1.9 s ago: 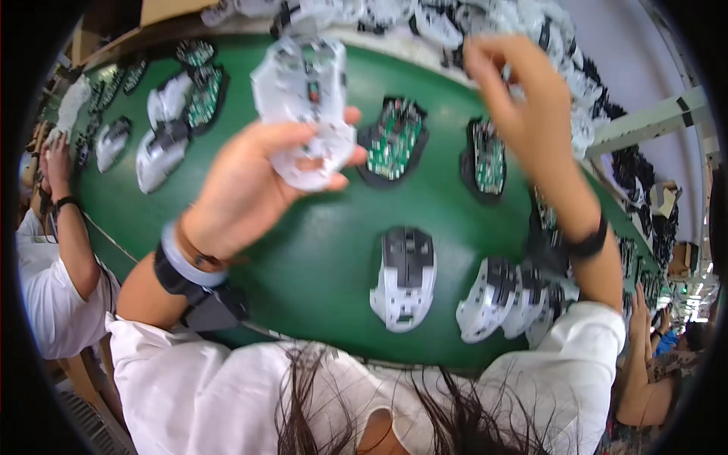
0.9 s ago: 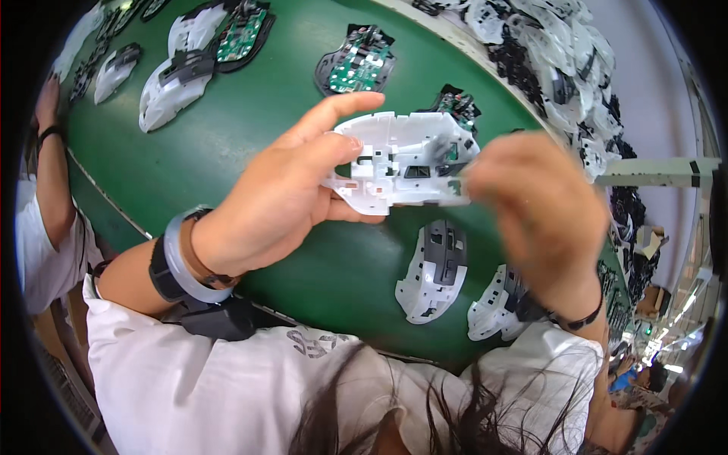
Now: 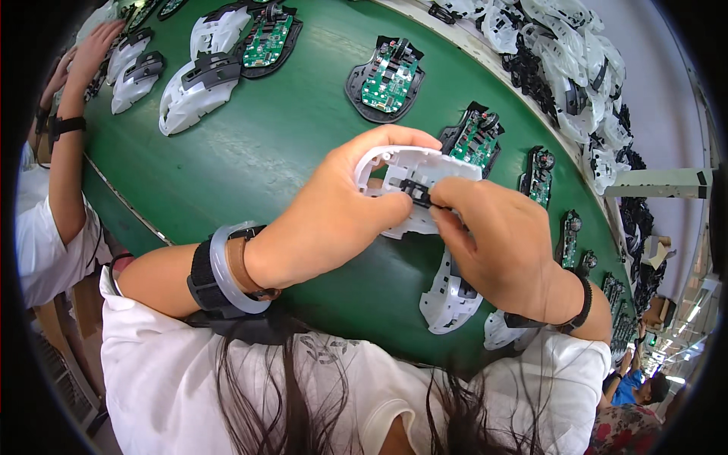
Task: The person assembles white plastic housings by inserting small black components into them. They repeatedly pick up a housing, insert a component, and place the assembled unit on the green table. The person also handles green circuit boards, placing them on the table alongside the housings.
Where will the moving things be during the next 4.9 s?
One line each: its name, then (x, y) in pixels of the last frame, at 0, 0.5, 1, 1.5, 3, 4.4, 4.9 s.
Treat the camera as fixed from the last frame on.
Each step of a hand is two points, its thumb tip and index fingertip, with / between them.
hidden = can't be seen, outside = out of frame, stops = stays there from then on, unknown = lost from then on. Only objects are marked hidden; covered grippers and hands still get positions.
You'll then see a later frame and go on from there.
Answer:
white and grey mouse housing: (415, 189) (409, 188) (403, 193) (400, 200) (430, 305) stops
white and grey mouse housing: (199, 91) (199, 91) (199, 91) (199, 91) (221, 102) (407, 175) (385, 173)
small black plastic insert: (416, 192) (407, 189) (410, 190) (397, 199) hidden (408, 175) (389, 173)
left hand: (418, 202)/(435, 150) (399, 204)/(418, 151) (394, 205)/(415, 149) (391, 211)/(407, 153) (214, 132)/(213, 64) (408, 189)/(420, 121) (390, 188)/(405, 131)
right hand: (450, 220)/(441, 198) (441, 215)/(435, 194) (424, 219)/(439, 161) (421, 213)/(439, 182) (509, 84)/(515, 83) (450, 200)/(442, 176) (415, 227)/(401, 193)

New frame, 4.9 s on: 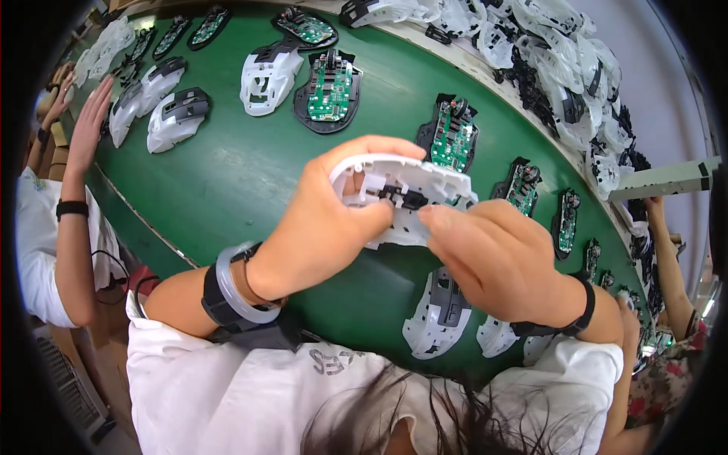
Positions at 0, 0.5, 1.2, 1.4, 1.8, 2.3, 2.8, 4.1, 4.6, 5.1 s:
white and grey mouse housing: (400, 198) (394, 230) (403, 292) stops
white and grey mouse housing: hidden hidden (582, 116) (597, 107) (593, 73) (372, 173) (315, 213) (340, 165) (332, 168) (324, 178)
white mouse housing: hidden hidden hidden (598, 160) (557, 132) (541, 117) hidden hidden hidden hidden
left hand: (405, 211)/(416, 159) (378, 239)/(404, 203) (473, 136)/(479, 110) (486, 154)/(511, 81) (543, 131)/(517, 48) (317, 144)/(361, 152) (294, 256)/(332, 190) (337, 194)/(367, 122) (339, 196)/(361, 128) (334, 199)/(360, 131)
right hand: (429, 244)/(414, 215) (471, 252)/(461, 235) (600, 118)/(593, 100) (620, 109)/(616, 98) (610, 94)/(607, 85) (542, 130)/(555, 115) (526, 79)/(546, 90) (382, 193)/(370, 158) (377, 186)/(371, 129) (376, 196)/(357, 154)

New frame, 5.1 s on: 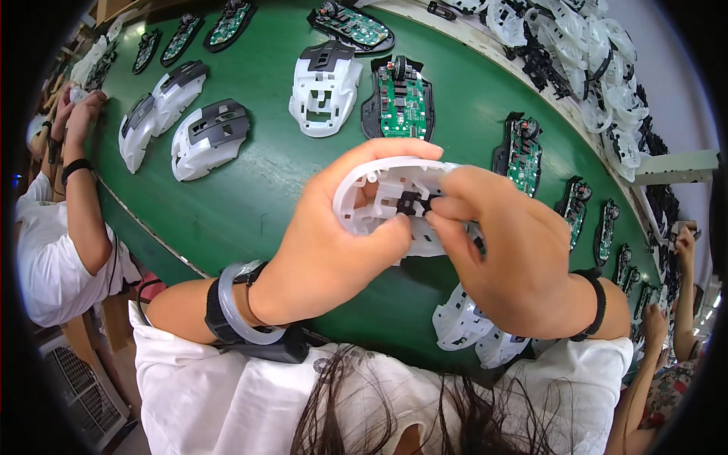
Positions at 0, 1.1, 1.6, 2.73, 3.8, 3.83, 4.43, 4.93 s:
white and grey mouse housing: (400, 205) (399, 204) (430, 285) (442, 320) stops
white and grey mouse housing: (324, 88) (324, 88) (324, 88) (435, 174) (369, 171) (364, 171) (353, 185) (443, 363)
small black plastic insert: hidden hidden hidden (436, 171) (380, 172) (374, 173) hidden hidden
small black plastic insert: hidden hidden hidden (444, 152) (426, 280) (426, 280) (426, 280) (450, 256)
left hand: (410, 224)/(427, 150) (385, 212)/(410, 156) (383, 366)/(468, 303) (426, 200)/(448, 137) (374, 197)/(387, 110) (368, 196)/(386, 115) (363, 198)/(390, 132) (326, 361)/(360, 246)
right hand: (445, 216)/(436, 181) (425, 217)/(417, 167) (535, 156)/(535, 134) (466, 191)/(475, 172) (415, 195)/(429, 169) (412, 199)/(425, 172) (394, 215)/(390, 181) (451, 282)/(466, 268)

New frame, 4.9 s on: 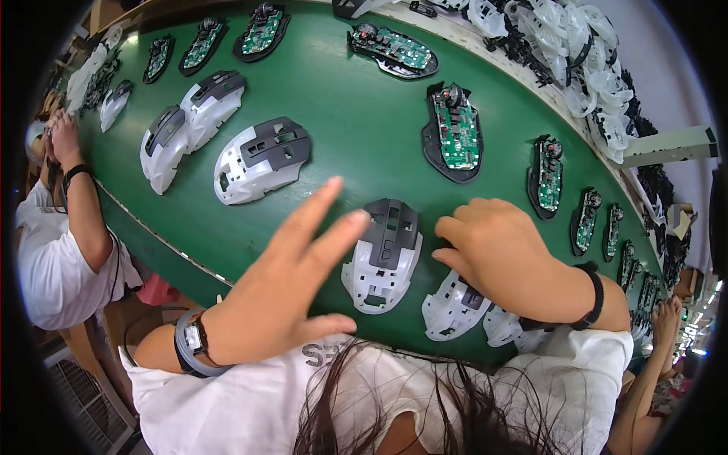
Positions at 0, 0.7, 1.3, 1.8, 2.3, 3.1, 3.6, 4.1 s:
white and grey mouse housing: (262, 160) (296, 176) (378, 195) (377, 196) (372, 208) (381, 219) (374, 218) (436, 317)
small black plastic insert: (435, 226) (459, 190) (381, 200) (378, 195) (371, 208) (387, 227) hidden hidden
left hand: (343, 331)/(366, 226) (284, 153)/(311, 120) (374, 224)/(405, 165) (375, 218)/(393, 185) (365, 215)/(384, 205) (378, 228)/(399, 205) (365, 220)/(398, 183) (289, 196)/(295, 82)
right hand: (446, 255)/(457, 243) (479, 208)/(482, 190) (416, 203)/(409, 190) (415, 213)/(411, 200) (413, 224)/(391, 201) (421, 251)/(399, 212) (420, 237)/(380, 211) (545, 78)/(538, 66)

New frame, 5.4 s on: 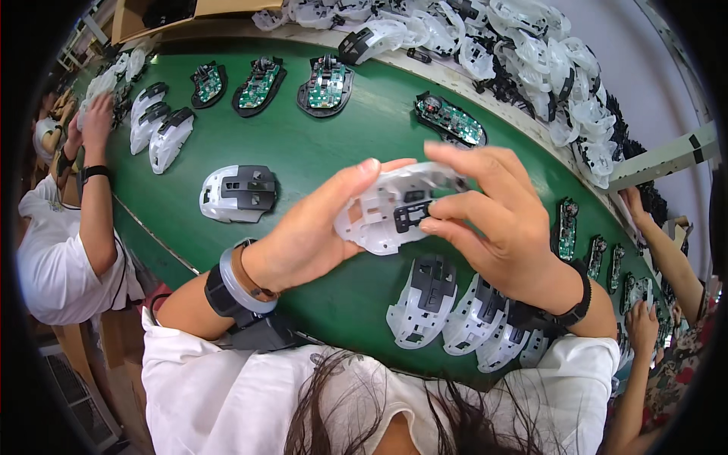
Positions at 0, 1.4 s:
white and grey mouse housing: (398, 207) (383, 229)
left hand: (379, 165)/(418, 167) (367, 253)/(394, 192)
right hand: (438, 226)/(451, 210) (444, 281)/(440, 244)

